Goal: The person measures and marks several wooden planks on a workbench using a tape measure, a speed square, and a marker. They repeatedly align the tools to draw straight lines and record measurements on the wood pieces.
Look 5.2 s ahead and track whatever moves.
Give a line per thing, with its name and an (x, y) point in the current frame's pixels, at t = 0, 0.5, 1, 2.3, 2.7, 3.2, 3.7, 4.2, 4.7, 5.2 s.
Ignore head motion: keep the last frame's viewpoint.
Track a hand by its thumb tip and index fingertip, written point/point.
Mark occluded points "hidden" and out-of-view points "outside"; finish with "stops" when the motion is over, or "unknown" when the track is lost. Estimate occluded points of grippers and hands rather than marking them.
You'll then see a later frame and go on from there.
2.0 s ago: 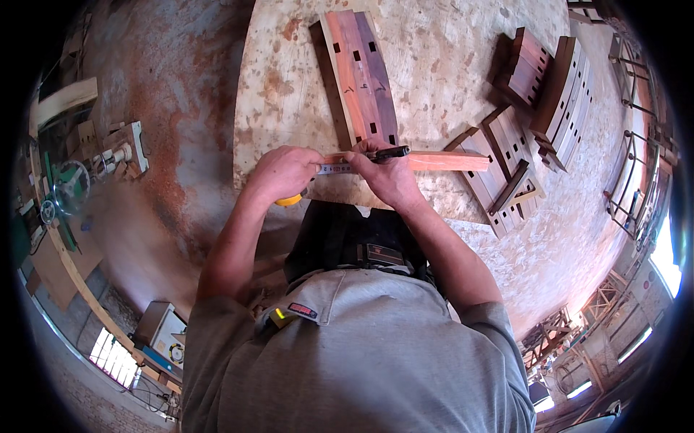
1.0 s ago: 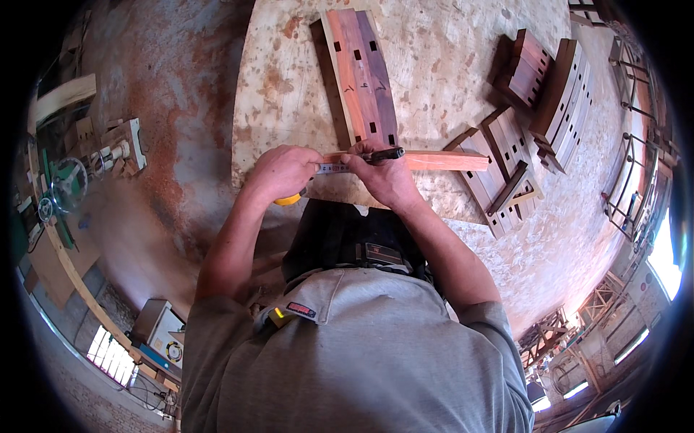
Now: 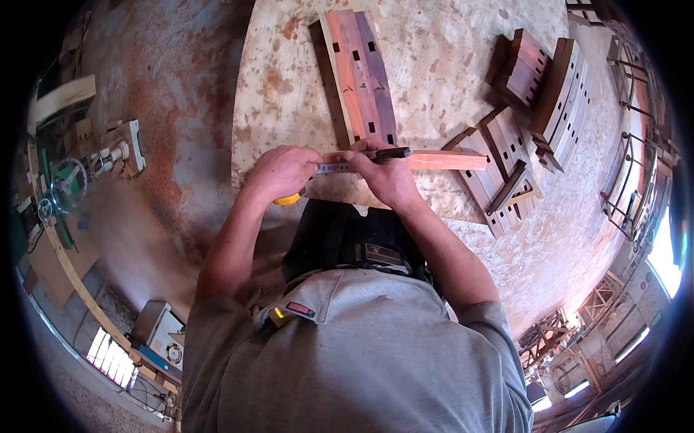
long orange-red wooden plank: (412, 160) (412, 158) (412, 158) (423, 156) (421, 156) (422, 157) (421, 157) (421, 159) (420, 160) (426, 158)
yellow tape measure: (286, 197) (262, 167) (276, 131) (284, 129) stops
black marker pen: (389, 154) (523, 211) (504, 190) (523, 222) (498, 199) (488, 192) (487, 191) (487, 190) (489, 183) (518, 193)
yellow triangular speed square: (516, 192) (523, 189) (512, 184) (468, 182) stops
left hand: (309, 165)/(317, 164) (273, 132)/(277, 136) (278, 94)/(265, 86) (434, 152)/(444, 135) (437, 165)/(441, 136) (438, 165)/(442, 137) (437, 165)/(441, 136) (434, 165)/(440, 137) (433, 163)/(439, 136) (440, 159)/(441, 136)
right hand: (349, 154)/(352, 156) (517, 183)/(517, 178) (502, 183)/(515, 179) (519, 206)/(514, 196) (490, 187)/(492, 182) (479, 180)/(479, 171) (478, 179)/(477, 171) (477, 178)/(476, 171) (480, 173)/(482, 165) (508, 178)/(505, 170)

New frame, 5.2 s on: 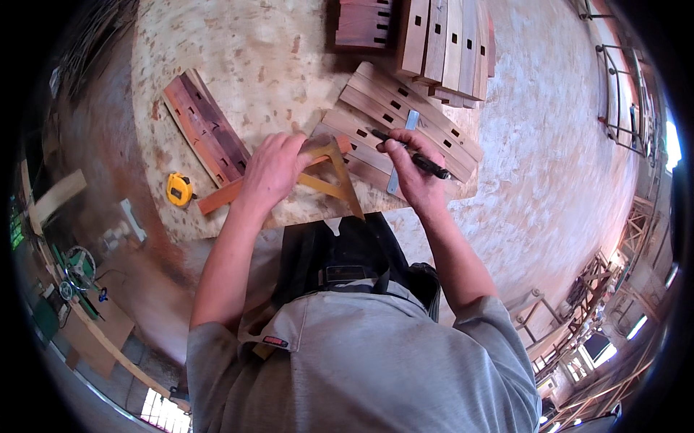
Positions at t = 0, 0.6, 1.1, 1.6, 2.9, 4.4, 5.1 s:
long orange-red wooden plank: (299, 165) (269, 173) (251, 179) (260, 195) (279, 196) (306, 226) (283, 223)
black marker pen: (415, 157) (297, 160) (315, 191) (331, 215) (343, 218) (291, 148) (401, 182)
yellow triangular speed square: (324, 174) (261, 199) (239, 175) (243, 167) (263, 169) (297, 182) (251, 176)
left hand: (305, 161)/(297, 137) (259, 220)/(262, 212) (242, 204)/(241, 194) (230, 188)/(232, 175) (248, 196)/(245, 177) (280, 187)/(268, 173) (241, 198)/(233, 177)
right hand: (386, 145)/(386, 137) (300, 178)/(285, 159) (308, 197)/(305, 185) (315, 226)/(312, 204) (323, 234)/(326, 205) (237, 188)/(250, 177) (339, 180)/(333, 153)

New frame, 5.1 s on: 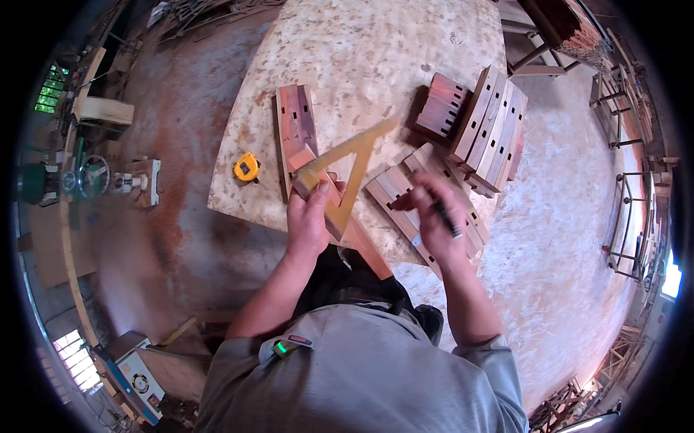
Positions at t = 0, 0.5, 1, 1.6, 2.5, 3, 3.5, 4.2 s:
long orange-red wooden plank: (344, 219) (337, 200) (340, 208) (338, 203) (347, 207) (342, 215) (332, 198) (333, 191)
black marker pen: (441, 212) (397, 235) (401, 245) (404, 238) (404, 208) (407, 205) (388, 201) (387, 202)
yellow triangular speed square: (339, 175) (295, 168) (290, 170) (282, 173) (275, 198) (264, 222) (272, 189) (266, 183)
left hand: (326, 185)/(324, 171) (272, 179)/(288, 151) (254, 174)/(275, 154) (250, 178)/(274, 164) (251, 208)/(273, 190) (245, 216)/(265, 214) (250, 193)/(264, 192) (246, 191)/(265, 188)
right hand: (405, 197)/(405, 182) (381, 246)/(390, 222) (380, 254)/(378, 238) (384, 244)/(382, 228) (396, 213)/(396, 200) (400, 212)/(399, 194) (380, 205)/(381, 195) (377, 205)/(379, 195)

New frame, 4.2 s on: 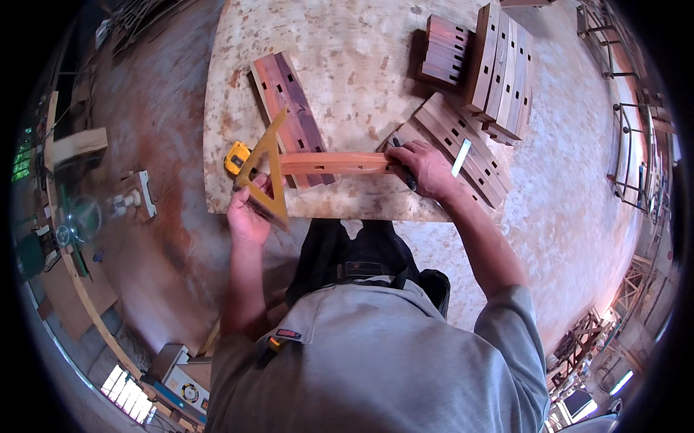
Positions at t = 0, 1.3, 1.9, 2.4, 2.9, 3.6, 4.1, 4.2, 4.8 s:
long orange-red wooden plank: (342, 163) (340, 164) (342, 166) (350, 168) (365, 166) (354, 168) (355, 158) stops
black marker pen: (403, 165) (398, 162) (398, 163) (397, 166) (460, 211) (449, 198) (444, 217) (442, 219) (441, 223)
yellow triangular speed square: (266, 175) (262, 186) (245, 190) (271, 152) (339, 91) (345, 93) stops
left hand: (244, 188)/(265, 177) (243, 199)/(262, 186) (226, 202)/(242, 187) (248, 154)/(261, 152) (322, 91)/(327, 93) (340, 181)/(341, 157) (338, 171)/(341, 154) (338, 169)/(341, 148) (248, 168)/(235, 145)
right hand: (393, 170)/(393, 157) (390, 165)/(388, 159) (391, 167)/(388, 156) (394, 171)/(389, 156) (447, 199)/(456, 188) (436, 188)/(442, 179) (433, 205)/(438, 197) (429, 208)/(434, 201) (429, 210)/(424, 211)

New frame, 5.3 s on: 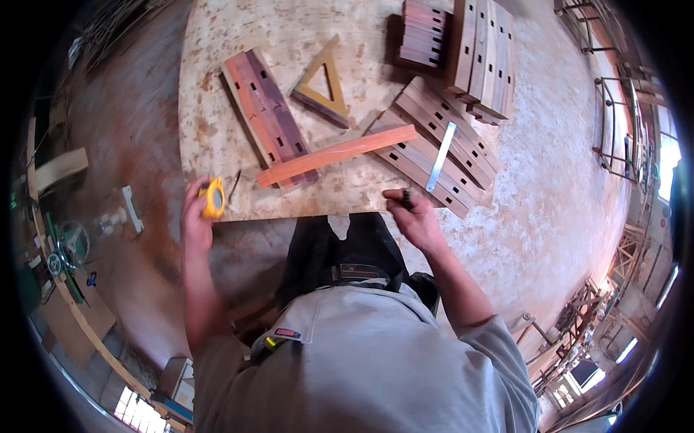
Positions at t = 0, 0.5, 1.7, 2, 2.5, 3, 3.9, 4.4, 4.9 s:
yellow tape measure: (214, 199) (313, 237) (224, 207) (232, 209) (236, 216) (239, 218) stops
black marker pen: (407, 199) (328, 224) (455, 121) (453, 121) (454, 132) (394, 167) (403, 164) (397, 165) (408, 162)
left hand: (207, 192)/(209, 174) (322, 245)/(317, 202) (238, 196)/(234, 199) (247, 191)/(241, 197) (247, 189)/(241, 197) (250, 189)/(241, 198) (255, 187)/(251, 192) stops
right hand: (388, 204)/(385, 199) (326, 239)/(318, 221) (441, 127)/(439, 127) (439, 126)/(437, 126) (442, 133)/(444, 126) (398, 173)/(392, 156) (401, 170)/(397, 156) (399, 171)/(394, 158) (405, 167)/(402, 154)

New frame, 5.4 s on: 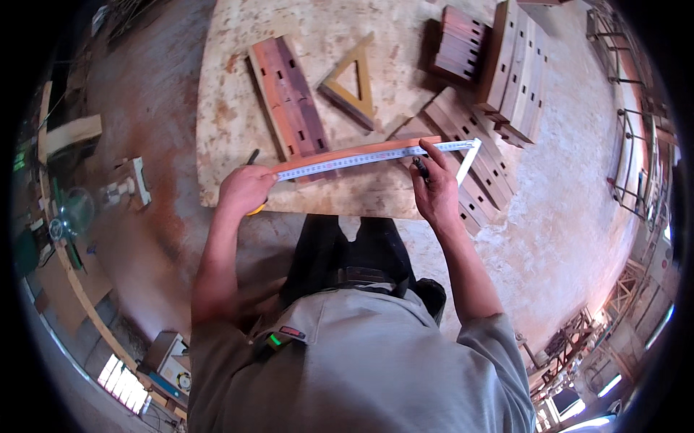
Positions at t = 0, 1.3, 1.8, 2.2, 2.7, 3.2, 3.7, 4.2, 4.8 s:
black marker pen: (421, 168) (326, 206) (339, 198) (332, 196) (328, 191) (444, 178) (452, 156) (447, 141) (442, 140)
left hand: (274, 177)/(270, 182) (304, 219)/(302, 215) (327, 219)/(325, 213) (330, 213)/(326, 206) (328, 213)/(325, 201) (312, 214)/(310, 212) (263, 187)/(261, 187) (265, 182)/(260, 182) (266, 178)/(257, 184)
right hand: (413, 170)/(413, 157) (329, 215)/(326, 200) (338, 208)/(335, 189) (333, 207)/(329, 185) (331, 202)/(327, 185) (427, 180)/(429, 172) (450, 159)/(450, 150) (443, 144)/(446, 143) (439, 142)/(444, 142)

